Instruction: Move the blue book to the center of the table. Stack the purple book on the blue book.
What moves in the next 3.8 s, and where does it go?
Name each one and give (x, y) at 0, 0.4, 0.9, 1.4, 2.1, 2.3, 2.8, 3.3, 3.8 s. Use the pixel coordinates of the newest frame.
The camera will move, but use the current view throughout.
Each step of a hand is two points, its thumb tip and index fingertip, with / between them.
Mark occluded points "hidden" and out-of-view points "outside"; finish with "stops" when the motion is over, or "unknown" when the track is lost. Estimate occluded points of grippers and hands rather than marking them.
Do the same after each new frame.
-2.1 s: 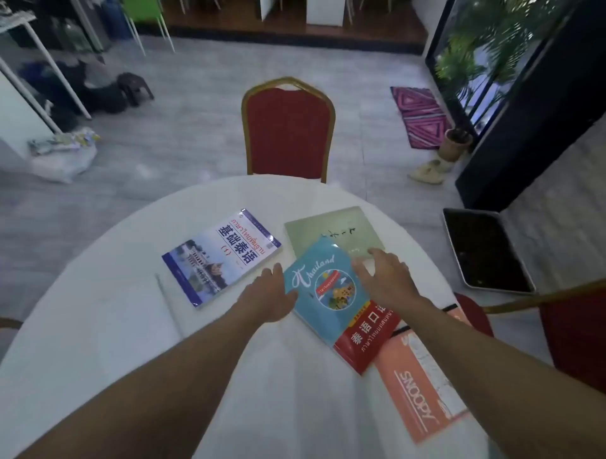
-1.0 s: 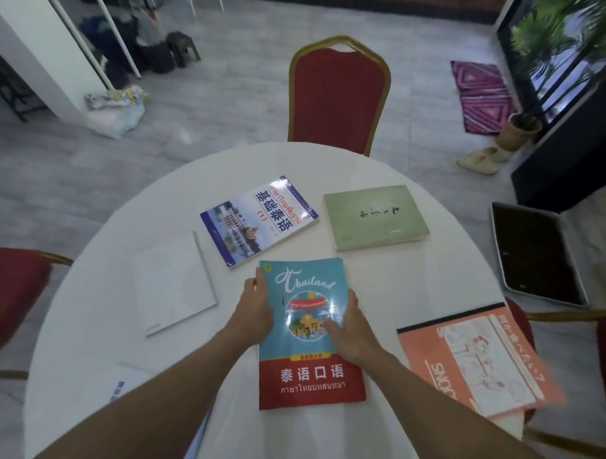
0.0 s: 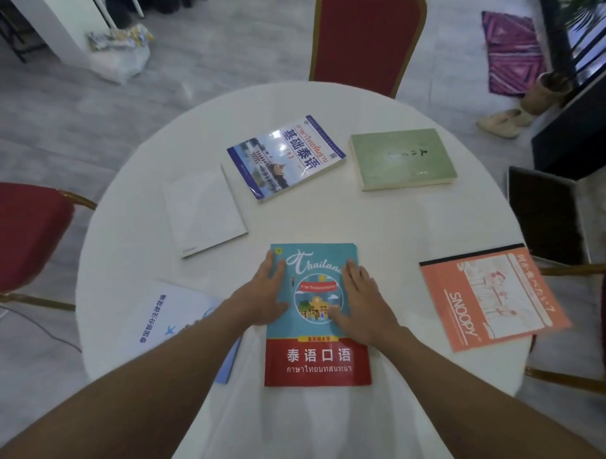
teal and red Thailand book: (316, 314) (327, 334) stops
purple and white Thai textbook: (287, 157) (287, 157) (286, 156) (288, 165) (289, 151) (291, 165) (316, 283) (319, 301) (317, 303)
left hand: (290, 302)/(281, 254) (274, 255)/(266, 220) (251, 164)/(245, 153) (245, 158)/(239, 149) (232, 160)/(235, 151) (232, 177)/(237, 160) (275, 321)/(270, 304) (281, 337)/(268, 317) (277, 341)/(270, 321)
right hand: (327, 303)/(346, 262) (322, 255)/(339, 237) (282, 185)/(304, 188) (275, 184)/(302, 183) (287, 169)/(315, 175) (301, 192)/(329, 189) (336, 298)/(347, 274) (342, 323)/(353, 305) (341, 328)/(355, 312)

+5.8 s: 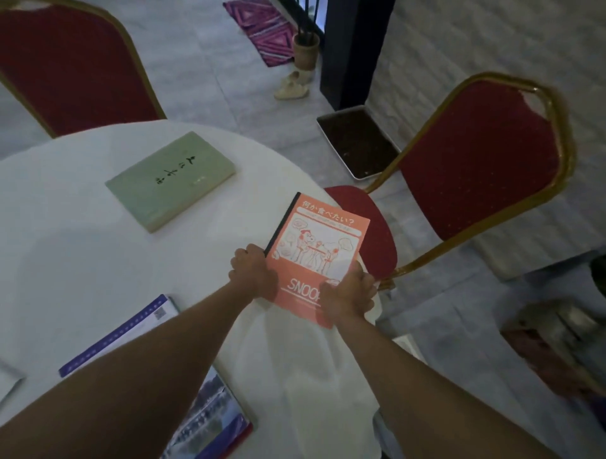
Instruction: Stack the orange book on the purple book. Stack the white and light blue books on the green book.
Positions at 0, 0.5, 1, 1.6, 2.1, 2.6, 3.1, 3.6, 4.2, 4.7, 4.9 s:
orange Snoopy notebook: (313, 258) (284, 258) (181, 341) (171, 398) (172, 393) (175, 391) (181, 382) stops
plain white book: (8, 380) (8, 380) (8, 380) (8, 380) (8, 380) (8, 380) (8, 380) (8, 380) outside outside outside
left hand: (275, 273)/(259, 257) (257, 270)/(235, 253) (138, 392)/(106, 366) outside/(97, 453) outside/(86, 447) (125, 458)/(102, 447) outside outside outside outside outside
right hand: (326, 285)/(352, 263) (291, 286)/(323, 268) (217, 351)/(213, 304) (193, 393)/(199, 349) (193, 384)/(199, 345) (193, 384)/(201, 348) (173, 383)/(182, 333) (32, 447)/(42, 390) outside/(12, 370) (23, 402)/(49, 361) (25, 407)/(47, 367)

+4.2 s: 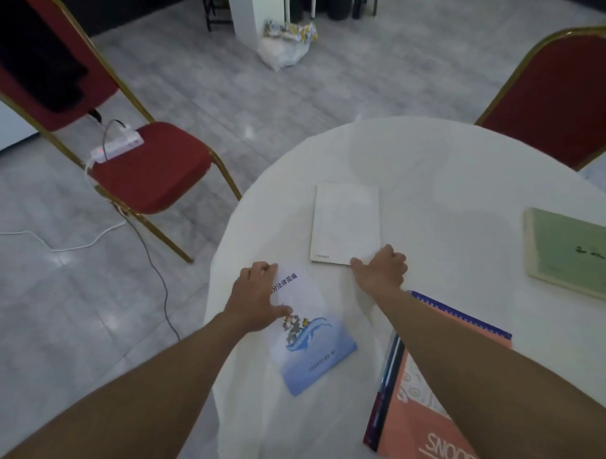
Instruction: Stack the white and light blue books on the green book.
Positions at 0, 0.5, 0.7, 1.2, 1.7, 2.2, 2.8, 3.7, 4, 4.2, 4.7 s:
plain white book: (346, 224) (367, 237) (373, 244) (440, 242) (579, 249) (586, 263) outside outside hidden hidden hidden
light blue whale booklet: (301, 329) (301, 328) (305, 331) (345, 305) (478, 249) (448, 254) (482, 243) outside (596, 258) (594, 263) outside
thick green book: (570, 251) (570, 251) (570, 251) (570, 251) (570, 251) (570, 251) (570, 251) (570, 251) (596, 268) (593, 269) outside
left hand: (293, 308)/(274, 261) (295, 305)/(253, 280) (296, 308)/(255, 280) (331, 252)/(325, 243) (470, 205)/(466, 198) (436, 217)/(429, 205) (467, 207)/(468, 201) (578, 231)/(571, 228) (580, 232)/(555, 219) (574, 237)/(545, 225) (595, 332)/(558, 306)
right hand: (353, 258)/(383, 253) (378, 279)/(396, 269) (382, 286)/(396, 274) (456, 284)/(466, 268) (569, 292)/(587, 284) (562, 294)/(559, 295) (560, 262)/(520, 282) outside/(591, 282) (596, 269)/outside (599, 274)/(602, 299) outside

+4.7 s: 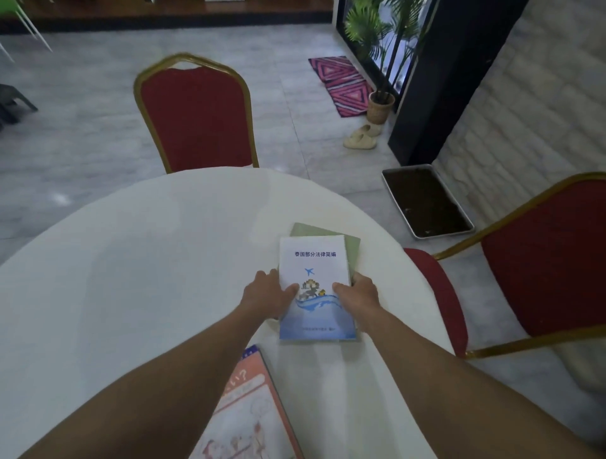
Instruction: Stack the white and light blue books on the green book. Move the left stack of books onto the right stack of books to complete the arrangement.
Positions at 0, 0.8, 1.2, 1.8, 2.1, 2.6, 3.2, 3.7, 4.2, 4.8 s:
orange Snoopy notebook: (246, 416) (246, 416) (246, 416) (246, 416) (246, 416) (246, 416) (246, 416) (246, 416) (246, 416) (246, 451)
light blue whale booklet: (315, 288) (362, 359) (365, 348) (358, 340) (359, 343) (358, 345) (359, 347) stops
thick green book: (322, 278) (366, 345) (364, 345) (356, 344) stops
left hand: (296, 283)/(276, 279) (340, 359)/(318, 338) (350, 341)/(326, 325) (341, 336)/(316, 312) (342, 340)/(313, 305) (343, 338)/(321, 318) (343, 342)/(319, 316) (327, 345)/(306, 317) (212, 424)/(182, 413) (200, 442)/(175, 440)
right hand: (334, 285)/(337, 283) (386, 351)/(400, 347) (387, 347)/(402, 337) (388, 343)/(382, 333) (388, 343)/(400, 358) (391, 349)/(401, 364) (391, 352)/(402, 355) (382, 344)/(393, 331) (265, 399)/(282, 373) (243, 436)/(265, 401)

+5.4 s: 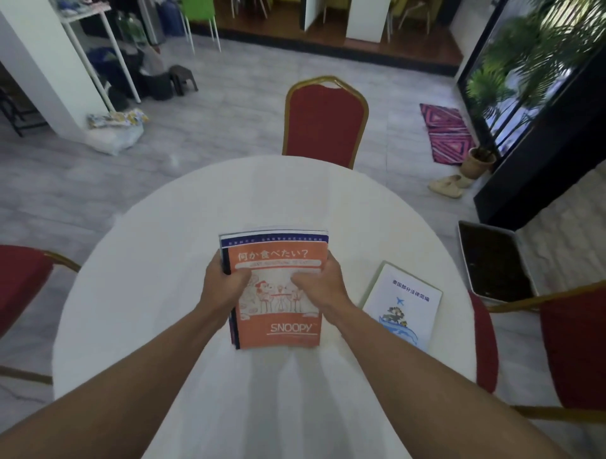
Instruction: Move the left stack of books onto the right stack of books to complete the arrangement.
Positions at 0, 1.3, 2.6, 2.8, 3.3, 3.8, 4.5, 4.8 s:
purple and white Thai textbook: (276, 238) (279, 256) hidden hidden hidden hidden hidden hidden
orange Snoopy notebook: (277, 293) (280, 293) (265, 335) (263, 335) (266, 328) stops
light blue whale booklet: (400, 312) (400, 312) (400, 312) (400, 312) (400, 312) (399, 315) (407, 305) (413, 297)
thick green book: (398, 310) (398, 310) (398, 310) (398, 310) (398, 310) (395, 315) (406, 302) (416, 279)
left hand: (247, 274)/(250, 256) (248, 292)/(244, 268) (231, 332)/(223, 326) (229, 334)/(220, 326) (270, 299)/(257, 284) (378, 300)/(356, 297) (385, 307)/(373, 293) (383, 292)/(412, 267)
right hand: (294, 280)/(304, 257) (308, 298)/(313, 282) (293, 324)/(300, 321) (291, 325)/(300, 320) (321, 296)/(331, 292) (416, 318)/(434, 323) (410, 316)/(431, 315) (426, 308)/(439, 283)

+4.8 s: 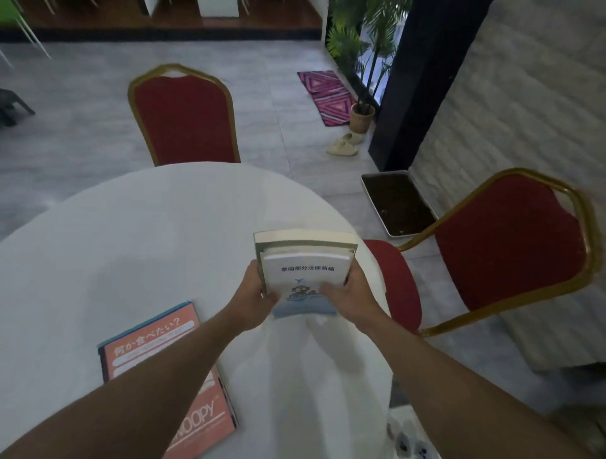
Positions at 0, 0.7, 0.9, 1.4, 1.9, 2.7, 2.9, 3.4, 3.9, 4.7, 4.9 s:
orange Snoopy notebook: (166, 379) (166, 379) (166, 379) (166, 379) (166, 379) (166, 379) (166, 379) (166, 379) (167, 390) (167, 296) (171, 293)
plain white book: (307, 253) (306, 271) (308, 269) (307, 278) hidden hidden hidden hidden hidden hidden hidden
light blue whale booklet: (305, 286) (304, 298) (306, 297) (304, 302) (304, 294) (304, 329) (304, 329) (314, 318) stops
thick green book: (305, 265) (304, 276) (306, 274) (304, 280) (304, 287) (302, 326) (302, 316) stops
left hand: (277, 292)/(291, 257) (274, 303)/(280, 268) (275, 301)/(279, 267) (270, 306)/(277, 276) (272, 301)/(279, 289) (273, 329)/(264, 329) (258, 319)/(247, 316) (133, 376)/(116, 381) (129, 403)/(116, 410) (125, 297)/(118, 295) (129, 295)/(125, 299)
right hand: (323, 290)/(329, 259) (318, 300)/(329, 272) (320, 300)/(329, 270) (322, 307)/(328, 283) (325, 298)/(331, 281) (322, 325)/(339, 321) (311, 308)/(334, 293) (193, 343)/(218, 319) (175, 376)/(203, 359) (191, 282)/(199, 273) (191, 279)/(205, 270)

